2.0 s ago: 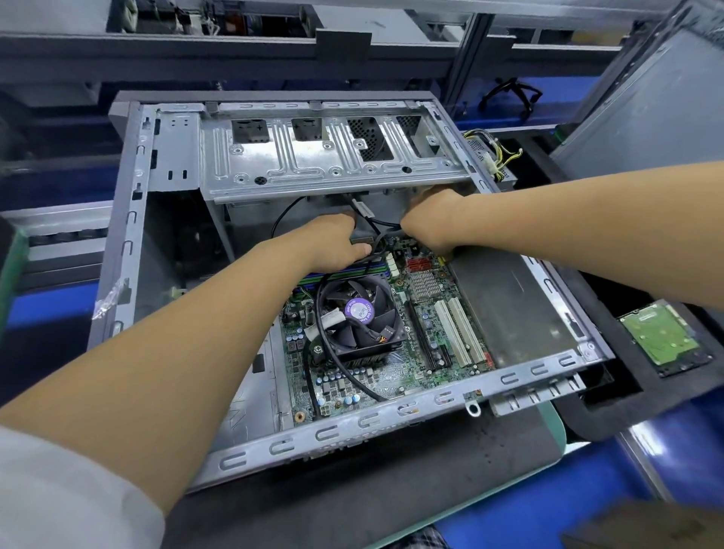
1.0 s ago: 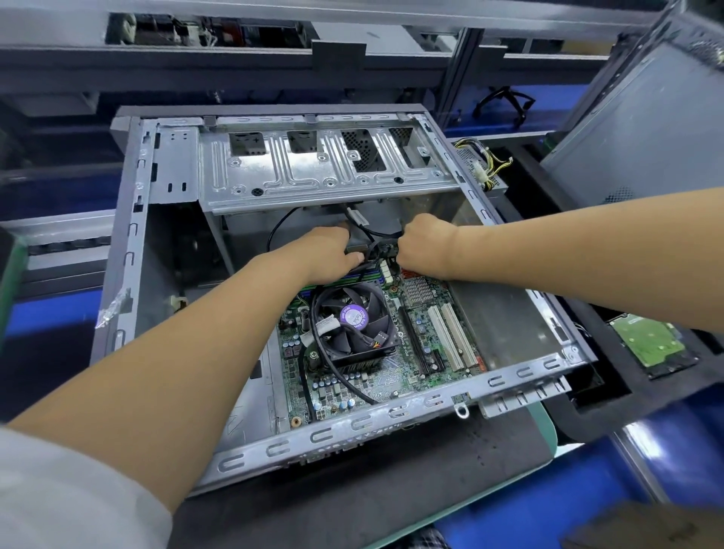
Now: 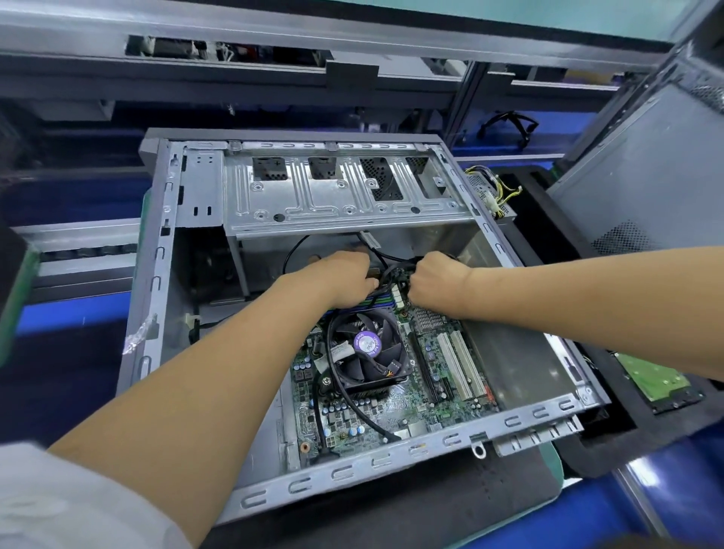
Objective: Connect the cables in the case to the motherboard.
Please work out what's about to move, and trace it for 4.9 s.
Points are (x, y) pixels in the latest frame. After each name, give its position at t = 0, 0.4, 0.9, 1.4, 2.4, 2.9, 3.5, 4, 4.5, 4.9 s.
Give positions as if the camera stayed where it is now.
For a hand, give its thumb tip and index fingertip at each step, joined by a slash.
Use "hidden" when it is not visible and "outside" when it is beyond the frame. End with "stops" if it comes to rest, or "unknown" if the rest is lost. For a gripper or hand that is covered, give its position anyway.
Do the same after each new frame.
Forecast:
long black cable with orange plug: (330, 357) (330, 357) (330, 357) (330, 357) (330, 357) (330, 357) (388, 409) (391, 320) (372, 306) (360, 331)
black cable bundle with yellow plug: (399, 265) (399, 262) (392, 257) (396, 257) (394, 258) (452, 233) (452, 233) (452, 233) hidden hidden
left hand: (376, 277)/(357, 270) (376, 277)/(357, 270) (377, 276)/(358, 265) (376, 277)/(357, 269) (373, 275)/(364, 266) (419, 359)/(414, 354) (395, 396)/(385, 392) (428, 328)/(420, 300) (455, 351)/(479, 355) (486, 382)/(489, 375)
right hand: (430, 286)/(425, 291) (425, 288)/(418, 292) (439, 267)/(435, 271) (435, 274)/(428, 278) (430, 278)/(423, 283) (413, 309)/(415, 311) (427, 432)/(409, 428) (431, 320)/(421, 303) (385, 247)/(380, 250) (384, 242)/(378, 248)

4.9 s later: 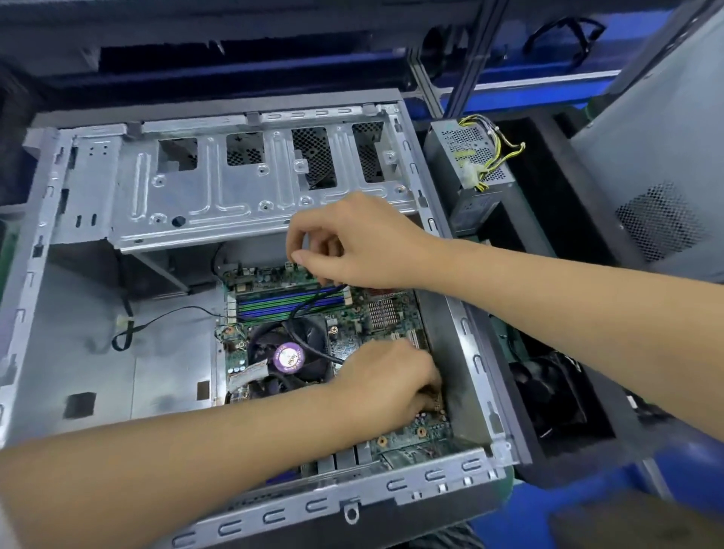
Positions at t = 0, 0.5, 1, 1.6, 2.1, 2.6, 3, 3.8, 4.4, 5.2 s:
long black cable with orange plug: (296, 334) (304, 338) (311, 334) (313, 341) (311, 341) (311, 345) (313, 346) (320, 343) (319, 343) (333, 366)
left hand: (429, 393)/(438, 384) (444, 394)/(440, 387) (443, 395)/(436, 387) (445, 394)/(436, 390) (456, 397)/(437, 389) (446, 395)/(436, 382) (436, 385)/(435, 368) (440, 363)/(437, 349) (436, 376)/(434, 356) (307, 323)/(322, 328)
right hand: (297, 249)/(292, 255) (297, 247)/(296, 257) (298, 246)/(298, 258) (298, 246)/(299, 260) (301, 246)/(298, 256) (299, 246)/(299, 260) (298, 247)/(296, 260) (300, 251)/(299, 262) (296, 255)/(297, 264) (310, 293)/(327, 319)

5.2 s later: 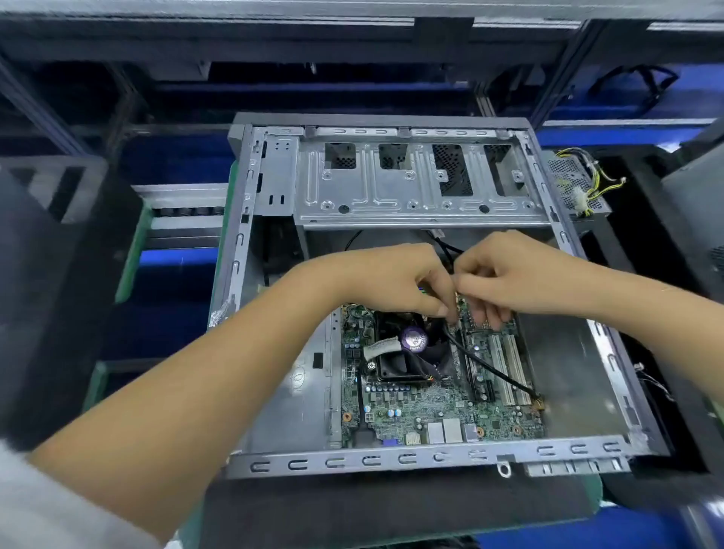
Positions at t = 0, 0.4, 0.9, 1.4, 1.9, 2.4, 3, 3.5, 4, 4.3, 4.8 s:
long black cable with orange plug: (464, 350) (489, 375) stops
short black cable with white tag: (372, 351) (372, 351) (365, 356) (375, 357) (378, 368) (341, 381) (336, 385) (336, 390) (336, 392) (337, 392) hidden
left hand: (447, 308)/(456, 315) (422, 287)/(409, 306) (397, 345)/(398, 346) (391, 362)/(384, 369) (377, 385)/(380, 397) (347, 370)/(367, 374) (339, 365)/(353, 369) (336, 366)/(350, 372) (338, 368)/(349, 374) (339, 368)/(346, 373) (337, 364)/(343, 375)
right hand: (449, 284)/(463, 307) (425, 356)/(429, 329) (409, 358)/(414, 346) (428, 378)/(436, 376) (420, 406)/(421, 417) (371, 385)/(364, 391) (358, 400)/(354, 405) (389, 413)/(385, 407) (400, 415)/(380, 399) (371, 405)/(374, 404) (358, 413)/(353, 414)

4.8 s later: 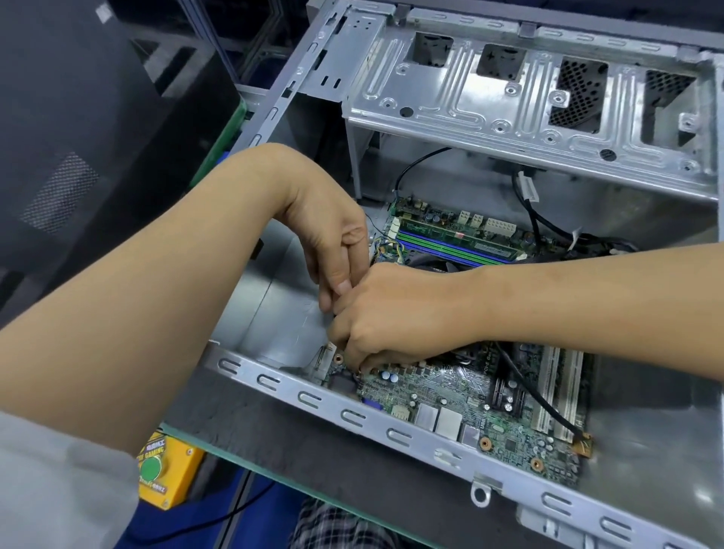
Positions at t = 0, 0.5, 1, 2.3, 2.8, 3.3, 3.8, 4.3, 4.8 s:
long black cable with orange plug: (511, 364) (511, 364) (511, 364) (511, 364) (568, 399) (694, 387) (688, 411) (610, 247) (682, 415)
short black cable with white tag: hidden hidden hidden (350, 364) (379, 330) stops
black cable bundle with yellow plug: (588, 242) (588, 242) (588, 242) (588, 242) (588, 242) (589, 239) (559, 220) (591, 237) (590, 236)
left hand: (339, 295)/(343, 310) (329, 300)/(334, 314) (334, 301)/(334, 315) (326, 277)/(331, 294) (390, 262)/(390, 252) (388, 253)/(405, 244) (385, 246)/(397, 257) (411, 201)/(389, 198) (406, 182)/(377, 186)
right hand: (346, 357)/(342, 358) (384, 391)/(375, 367) (365, 345)/(365, 350) (370, 354)/(391, 368) (456, 350)/(479, 325) (640, 272)/(609, 279) (567, 236)/(584, 246) (538, 299)/(504, 209) (606, 281)/(581, 248)

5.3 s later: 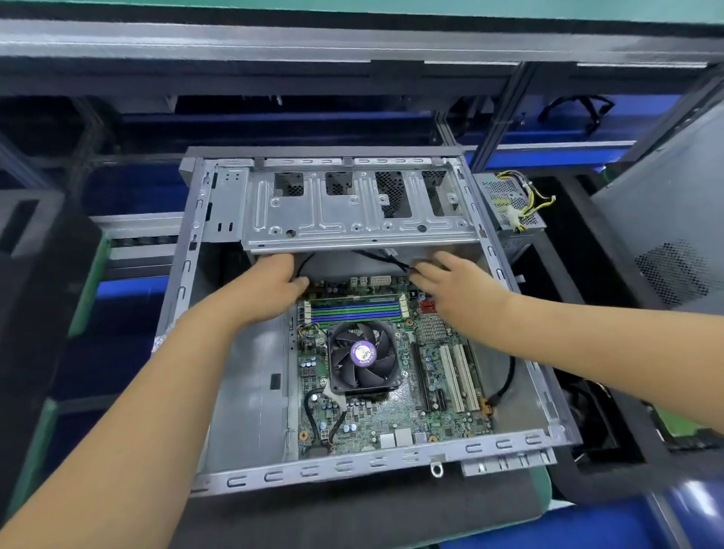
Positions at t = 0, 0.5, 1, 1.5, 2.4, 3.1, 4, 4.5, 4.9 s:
long black cable with orange plug: (511, 364) (482, 380) (507, 361) (458, 340) (501, 370) (479, 337) (506, 327) (498, 321) (497, 323)
black cable bundle with yellow plug: (405, 268) (441, 276) (415, 279) (428, 289) (421, 286) (444, 282) (453, 285) (453, 287) (443, 276)
left hand: (308, 276)/(287, 283) (314, 305)/(315, 313) (303, 329)/(315, 319) (316, 321)/(330, 316) (434, 296)/(433, 301) (424, 298)/(443, 284) (449, 291)/(442, 302) (436, 277)/(435, 287) (444, 281)/(444, 271)
right hand: (445, 322)/(421, 297) (381, 357)/(356, 318) (429, 305)/(425, 294) (437, 268)/(425, 276) (445, 291)/(438, 281) (444, 274)/(448, 276) (457, 263)/(460, 271) (451, 272)/(461, 273) (454, 263)/(467, 270)

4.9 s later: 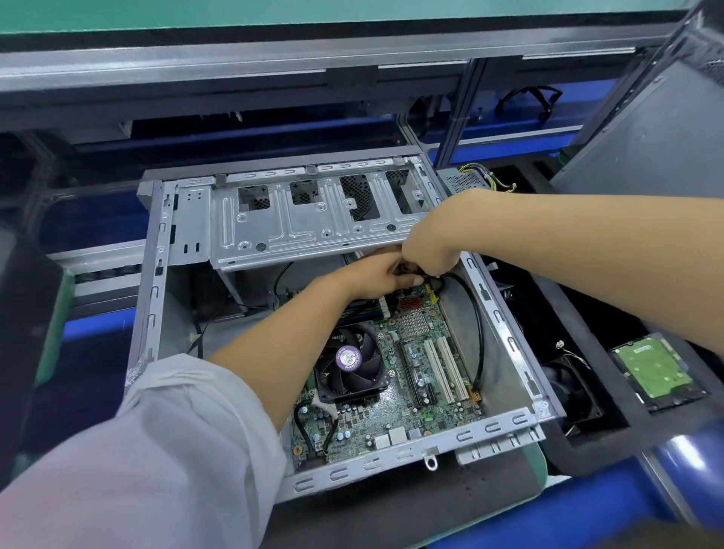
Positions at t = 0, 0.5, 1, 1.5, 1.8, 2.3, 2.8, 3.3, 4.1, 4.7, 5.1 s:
long black cable with orange plug: (476, 311) (472, 305) (464, 306) (464, 299) (463, 299) (460, 301) (460, 303) (466, 303) stops
black cable bundle with yellow plug: (420, 273) (429, 280) (433, 281) (430, 272) (430, 272) (434, 272) (433, 270) (434, 271) (435, 270) stops
left hand: (422, 277)/(421, 267) (416, 267)/(418, 275) (420, 269)/(417, 261) (407, 265)/(403, 274) (418, 273)/(415, 268) (431, 279)/(418, 269) (429, 271)/(412, 272) (424, 271)/(413, 269) (430, 276)/(419, 265) (418, 271)/(422, 277) (411, 277)/(417, 270)
right hand: (429, 258)/(441, 264) (428, 258)/(436, 264) (426, 260)/(426, 268) (429, 230)/(416, 260) (422, 235)/(415, 262) (426, 235)/(411, 263) (425, 235)/(410, 262) (423, 239)/(419, 265) (424, 237)/(416, 264) (430, 246)/(433, 275) (427, 242)/(431, 267)

